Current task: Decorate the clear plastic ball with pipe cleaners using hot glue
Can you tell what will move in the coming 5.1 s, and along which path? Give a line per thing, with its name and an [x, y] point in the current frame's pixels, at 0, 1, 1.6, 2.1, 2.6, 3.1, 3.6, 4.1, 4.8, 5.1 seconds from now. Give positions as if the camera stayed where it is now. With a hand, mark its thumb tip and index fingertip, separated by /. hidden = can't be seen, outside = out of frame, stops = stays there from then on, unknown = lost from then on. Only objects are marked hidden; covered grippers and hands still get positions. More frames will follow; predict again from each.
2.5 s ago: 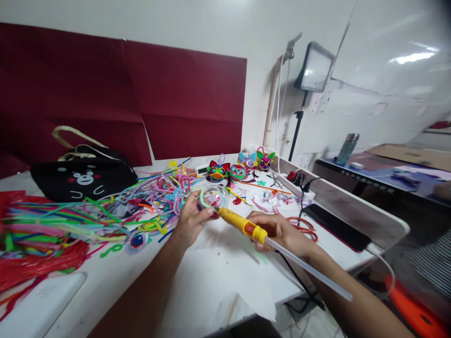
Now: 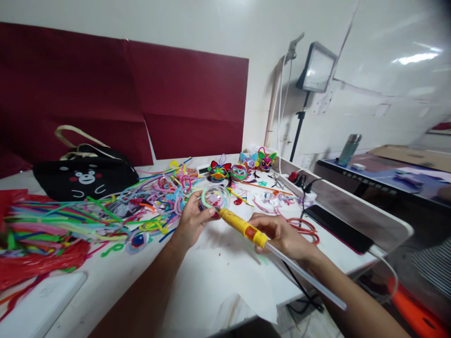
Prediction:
yellow hot glue gun: [244, 228] [243, 228] [245, 229] [246, 228] [246, 230] [251, 234] [235, 253] [228, 258] stops
clear plastic ball with pipe cleaners: [215, 200] [215, 200] [214, 201] [214, 200] [213, 200] [210, 200] stops
left hand: [216, 208]/[208, 194] [216, 208]/[208, 194] [216, 209]/[208, 194] [215, 208]/[208, 194] [214, 207]/[208, 193] [212, 204]/[205, 194] [203, 200]/[193, 197] [204, 200]/[193, 196] [211, 203]/[202, 194] [211, 203]/[202, 194]
right hand: [254, 255]/[245, 236] [252, 253]/[244, 235] [254, 253]/[244, 232] [256, 252]/[245, 230] [256, 252]/[245, 231] [257, 255]/[248, 229] [252, 264]/[238, 251] [243, 268]/[230, 254] [215, 207]/[218, 207] [216, 205]/[217, 208]

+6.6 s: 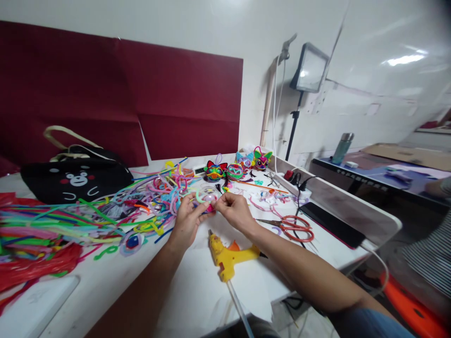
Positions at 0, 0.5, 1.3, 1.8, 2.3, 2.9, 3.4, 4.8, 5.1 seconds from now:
left hand: [210, 202]/[201, 194] [204, 202]/[199, 196] [208, 201]/[201, 196] [205, 200]/[201, 197] [200, 199]/[202, 196] [209, 202]/[202, 198] [209, 202]/[202, 198] [207, 202]/[203, 200] [204, 200]/[203, 200]

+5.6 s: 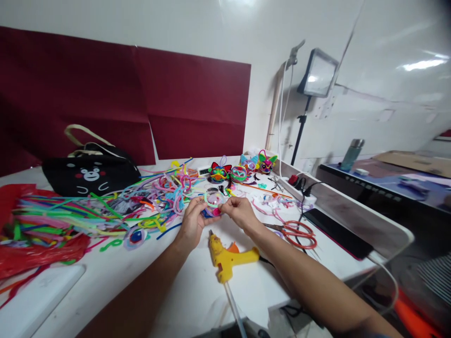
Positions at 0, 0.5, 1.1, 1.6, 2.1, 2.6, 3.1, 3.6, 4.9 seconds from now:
left hand: [209, 203]/[206, 199] [218, 206]/[209, 199] [217, 207]/[208, 199] [218, 208]/[209, 199] [215, 206]/[207, 200] [212, 205]/[201, 207] [211, 205]/[203, 206] [212, 205]/[202, 206] [215, 207]/[208, 199]

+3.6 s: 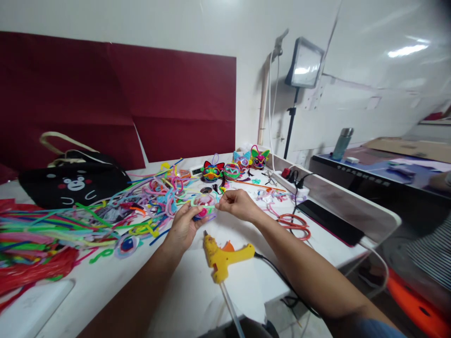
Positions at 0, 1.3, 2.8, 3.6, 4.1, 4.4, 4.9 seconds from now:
left hand: [203, 207]/[193, 208] [207, 208]/[199, 200] [207, 208]/[200, 203] [206, 209]/[198, 207] [206, 209]/[201, 202] [201, 207]/[197, 205] [208, 213]/[204, 201]
right hand: [217, 206]/[223, 208] [217, 206]/[221, 208] [217, 207]/[222, 207] [216, 209]/[219, 196] stops

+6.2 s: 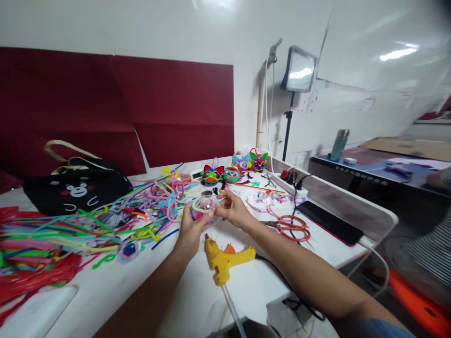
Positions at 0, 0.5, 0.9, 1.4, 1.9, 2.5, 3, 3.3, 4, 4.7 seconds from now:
left hand: [214, 211]/[201, 201] [212, 210]/[201, 202] [207, 210]/[198, 206] [205, 210]/[196, 211] [206, 211]/[197, 208] [209, 211]/[199, 211] [208, 212]/[199, 212] [208, 212]/[198, 211] [207, 211]/[196, 209] [206, 212]/[194, 206]
right hand: [214, 212]/[217, 200] [212, 212]/[217, 200] [214, 212]/[216, 200] [212, 213]/[218, 212] [213, 215]/[220, 217] [212, 218]/[220, 220] [212, 218]/[221, 220] [212, 218]/[222, 220] [208, 216]/[217, 219] [208, 216]/[218, 220]

